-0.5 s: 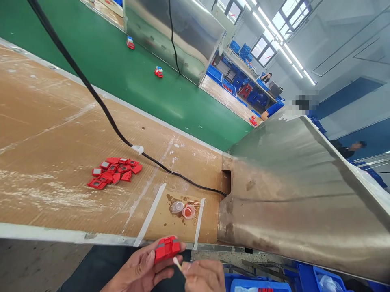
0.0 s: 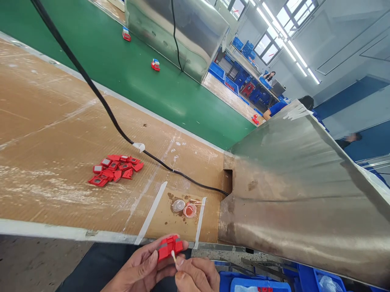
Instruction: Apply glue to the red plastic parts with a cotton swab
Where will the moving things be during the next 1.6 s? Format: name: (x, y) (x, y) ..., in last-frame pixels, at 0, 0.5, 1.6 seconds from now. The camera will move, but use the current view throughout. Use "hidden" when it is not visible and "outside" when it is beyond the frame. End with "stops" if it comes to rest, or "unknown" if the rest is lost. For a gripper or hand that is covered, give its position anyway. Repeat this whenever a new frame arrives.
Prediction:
red plastic toy car body: hidden (170, 247) (169, 255)

